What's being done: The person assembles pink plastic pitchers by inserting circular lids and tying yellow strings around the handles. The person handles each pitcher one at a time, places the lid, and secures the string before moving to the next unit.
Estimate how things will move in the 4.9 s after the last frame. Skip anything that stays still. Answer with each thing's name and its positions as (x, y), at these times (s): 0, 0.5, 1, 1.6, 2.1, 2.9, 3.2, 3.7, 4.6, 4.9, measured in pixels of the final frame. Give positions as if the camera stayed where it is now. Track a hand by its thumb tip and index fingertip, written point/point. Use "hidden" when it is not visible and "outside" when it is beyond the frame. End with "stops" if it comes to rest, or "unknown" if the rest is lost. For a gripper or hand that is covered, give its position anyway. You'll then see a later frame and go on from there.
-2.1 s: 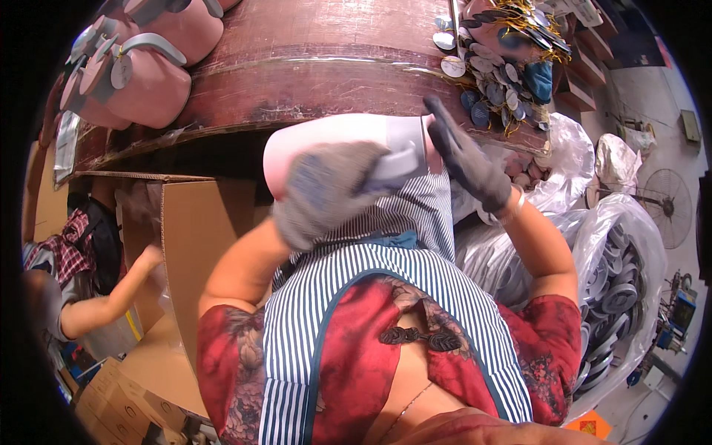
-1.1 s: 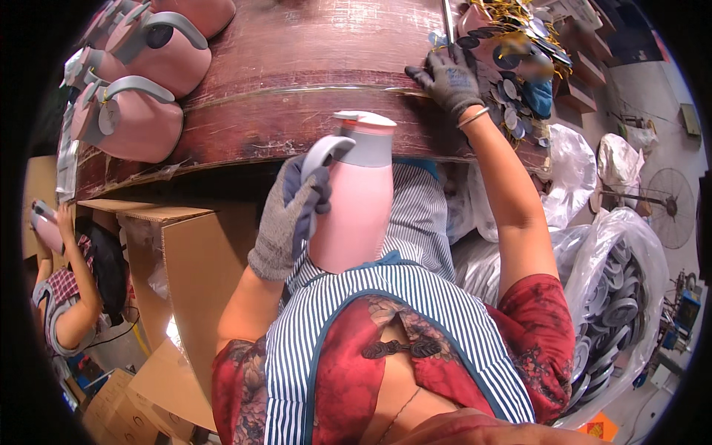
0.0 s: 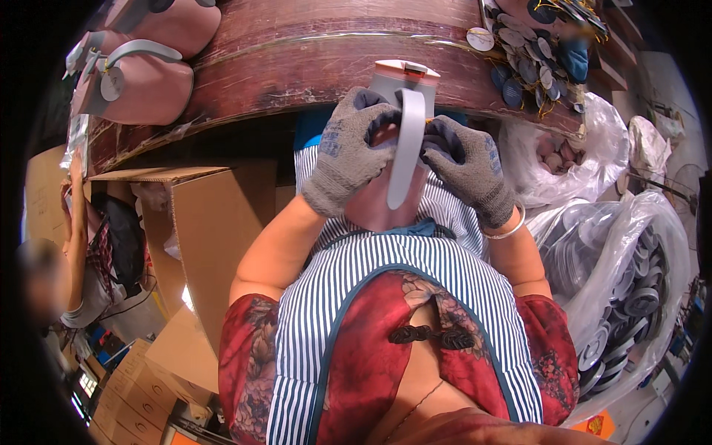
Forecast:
pink pitcher with gray handle: (392, 156) (387, 151) (402, 154) (411, 159) (405, 160) (355, 149) (385, 152) (394, 158) (176, 78) (142, 71)
pink round pitcher lid: (406, 70) (406, 47) (466, 62) (462, 74) (459, 83) hidden hidden hidden hidden hidden
round tag with yellow string: hidden (416, 86) hidden hidden hidden hidden hidden (104, 75) stops
gray round base cap: hidden hidden hidden hidden (596, 351) (447, 147) (475, 160) (480, 150) hidden hidden
left hand: (391, 136)/(390, 111) (333, 83)/(369, 51) (302, 98)/(335, 84) (354, 102)/(370, 63) (385, 93)/(397, 74) (280, 136)/(280, 126) (282, 130)/(287, 120) (344, 199)/(320, 164) (174, 50)/(173, 28) (130, 59)/(125, 35)
right hand: (426, 150)/(424, 133) (433, 99)/(459, 42) (347, 128)/(353, 56) (398, 109)/(412, 66) (613, 301)/(627, 305) (426, 171)/(454, 132) (466, 222)/(480, 145) (506, 145)/(452, 121) (450, 113)/(412, 105) (436, 119)/(401, 117)

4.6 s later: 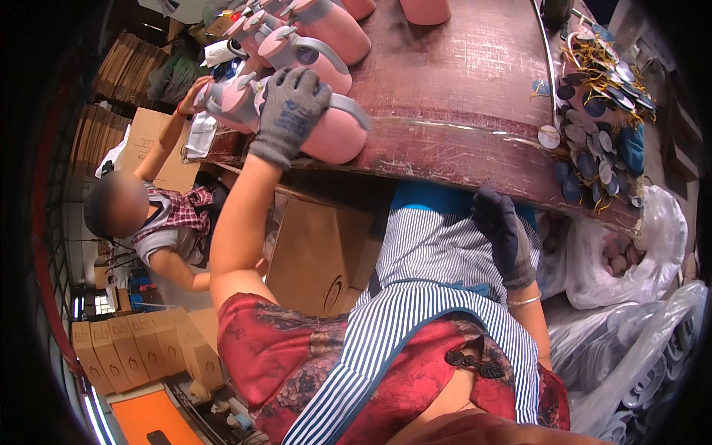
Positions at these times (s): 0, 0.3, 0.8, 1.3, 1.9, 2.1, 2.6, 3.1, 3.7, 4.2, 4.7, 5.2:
pink pitcher with gray handle: (320, 125) (289, 104) hidden hidden (282, 99) stops
pink pitcher with gray handle: (425, 10) (425, 10) outside (421, 5) (437, 138) (463, 146) (466, 232) (444, 241) (440, 243) (453, 248) (452, 228) (451, 225)
pink round pitcher lid: hidden hidden hidden hidden (625, 259) (645, 269) (522, 234) (479, 225) (475, 236) (474, 194) (472, 160) (457, 152)
round tag with yellow string: (541, 87) (541, 87) (541, 87) (541, 87) (541, 87) (541, 87) (541, 87) (541, 87) (541, 87) (541, 87) (541, 87) (510, 173)
left hand: (320, 101)/(321, 85) (279, 88)/(277, 67) outside (391, 7)/(382, 2) (394, 136)/(380, 120) (420, 139)/(411, 128) (446, 228)/(444, 205) (432, 220)/(427, 208) (426, 221)/(431, 205) (447, 211)/(447, 199) (437, 188)/(443, 186) (413, 190)/(432, 188)
right hand: (513, 201)/(487, 191) (502, 205)/(477, 200) (506, 207)/(494, 194) (630, 260)/(629, 258) (623, 251)/(629, 267) (632, 265)/(647, 275) (508, 279)/(511, 220) (481, 282)/(466, 203) (484, 300)/(455, 256) (477, 271)/(462, 213) (495, 132)/(486, 116) (510, 207)/(507, 183)

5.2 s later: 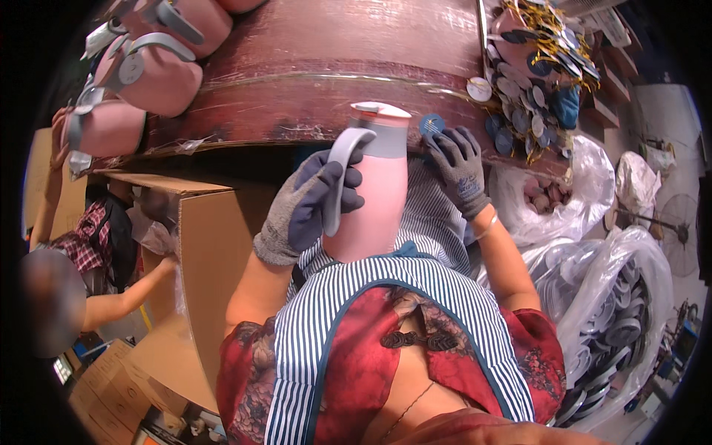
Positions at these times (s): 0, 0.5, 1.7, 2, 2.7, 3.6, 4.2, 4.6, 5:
pink pitcher with gray handle: (369, 189) (374, 192) (378, 191) (380, 189) (384, 192) (396, 186) (388, 196) (385, 187) (389, 198)
pink round pitcher lid: (380, 110) (371, 112) (375, 116) (383, 116) (385, 116) (403, 110) (389, 106) (381, 104) (386, 117)
round tag with yellow string: (432, 126) (423, 170) (404, 214) (400, 214) (390, 216) (423, 144) (284, 78) hidden hidden
clear plastic bag of gray caps: (601, 323) (601, 323) (601, 323) (601, 323) (601, 323) (601, 323) (601, 323) (601, 323) (571, 352)
left hand: (329, 164)/(350, 156) (343, 181)/(358, 155) (361, 187)/(365, 164) (372, 201)/(374, 164) (358, 173)/(361, 158) (343, 134)/(362, 99) (276, 78)/(286, 61) (337, 162)/(358, 112) (365, 168)/(387, 116)
right hand: (433, 161)/(428, 136) (448, 171)/(445, 150) (396, 191)/(394, 149) (388, 179)/(402, 140) (414, 198)/(428, 146) (433, 147)/(455, 102) (332, 189)/(335, 142) (475, 183)/(517, 153) (545, 278)/(575, 282)

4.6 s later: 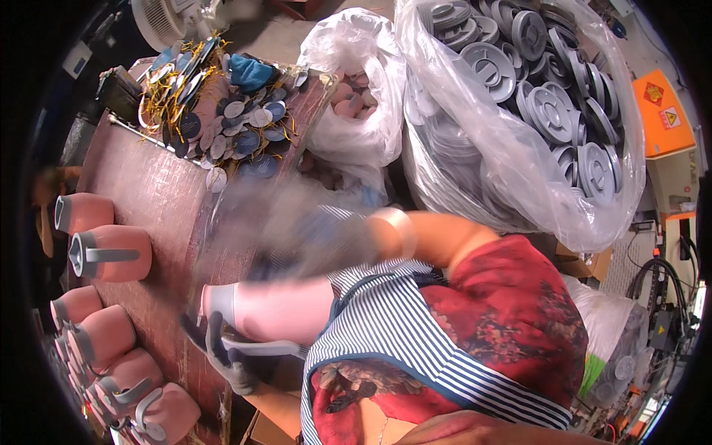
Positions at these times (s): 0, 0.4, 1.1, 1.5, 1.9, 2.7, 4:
pink pitcher with gray handle: (270, 311) (283, 303) (290, 300) (267, 322) (286, 317) (267, 324) hidden
pink round pitcher lid: (205, 301) (216, 295) (226, 289) hidden hidden (228, 395) hidden
gray round base cap: (487, 73) (487, 73) (499, 75) (332, 225) (318, 228) (299, 237) hidden
left hand: (235, 352)/(211, 314) (250, 325)/(219, 289) (248, 307)/(228, 276) (213, 362)/(205, 353) (249, 368)/(246, 367) (267, 383)/(247, 384) (97, 296)/(76, 272)
right hand: (259, 263)/(235, 219) (424, 146)/(443, 103) (495, 119)/(492, 104) (338, 206)/(319, 168) (331, 256)/(307, 215) (297, 223)/(270, 263) (290, 253)/(279, 251)

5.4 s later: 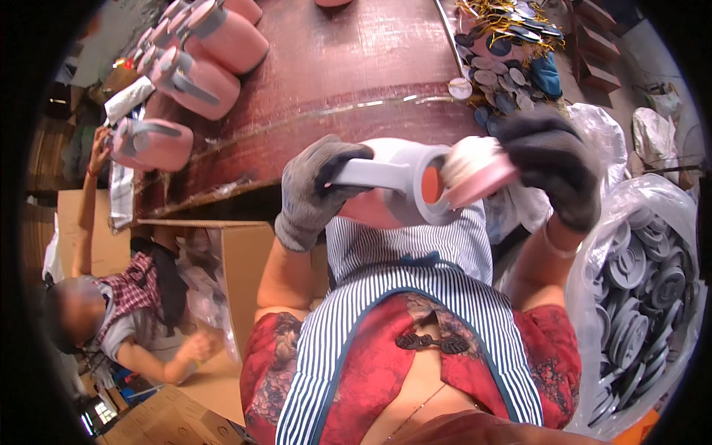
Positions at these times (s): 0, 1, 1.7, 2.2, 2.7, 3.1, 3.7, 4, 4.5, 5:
pink pitcher with gray handle: (389, 184) (376, 212) (354, 255) (396, 198) (383, 198) (388, 195) (390, 193) (390, 186) (390, 186) (376, 166)
pink round pitcher lid: (478, 172) (426, 189) (420, 161) (416, 146) (369, 130) (380, 127) (383, 125) (387, 123) (387, 123) (374, 120)
round tag with yellow string: hidden hidden (486, 142) (486, 142) (487, 140) (443, 152) (404, 165) (423, 160) (381, 117) (351, 96)
left hand: (374, 186)/(365, 150) (369, 215)/(363, 187) (345, 236)/(360, 207) (395, 192)/(376, 169) (359, 185)/(368, 168) (367, 197)/(370, 171) (385, 187)/(379, 173) (328, 166)/(344, 165) (346, 148)/(358, 129) (334, 120)/(363, 93)
right hand: (528, 179)/(519, 153) (416, 187)/(418, 137) (414, 331)/(359, 285) (404, 154)/(383, 129) (482, 160)/(495, 141) (458, 151)/(453, 144) (420, 168)/(420, 154) (435, 169)/(430, 159) (390, 137)/(385, 91) (364, 215)/(348, 168)

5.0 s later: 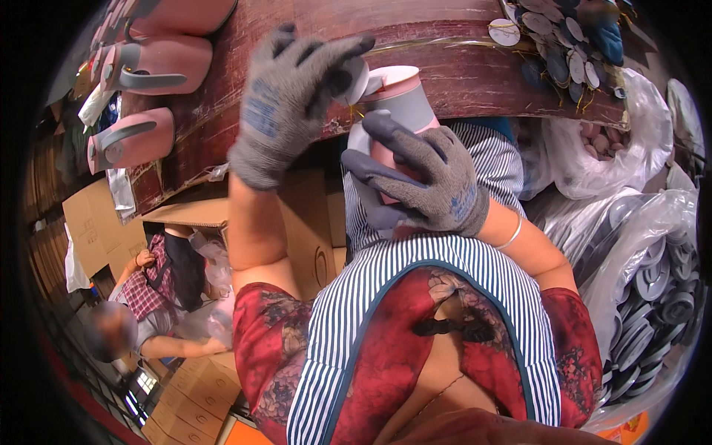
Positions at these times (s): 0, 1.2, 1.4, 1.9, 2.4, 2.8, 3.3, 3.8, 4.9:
pink pitcher with gray handle: (398, 145) (371, 182) (355, 163) (378, 165) (424, 166) (410, 154) (186, 148) (145, 145) (149, 95)
pink round pitcher lid: (392, 78) (277, 126) hidden hidden hidden (240, 174) hidden hidden hidden
gray round base cap: hidden (616, 204) (498, 164) (496, 160) (523, 200) (526, 142) hidden hidden hidden
left hand: (334, 86)/(372, 47) (311, 143)/(304, 115) (268, 137)/(263, 120) (298, 133)/(295, 127) (300, 130)/(297, 116) (309, 211)/(265, 169) (136, 140)/(122, 122) (109, 140)/(91, 126) unknown
right hand: (385, 218)/(360, 160) (624, 248)/(647, 238) (520, 168)/(533, 143) (475, 189)/(493, 146) (492, 266)/(522, 181) (555, 160)/(494, 108) (447, 158)/(444, 137) (428, 141)/(429, 136) (419, 153)/(412, 138)

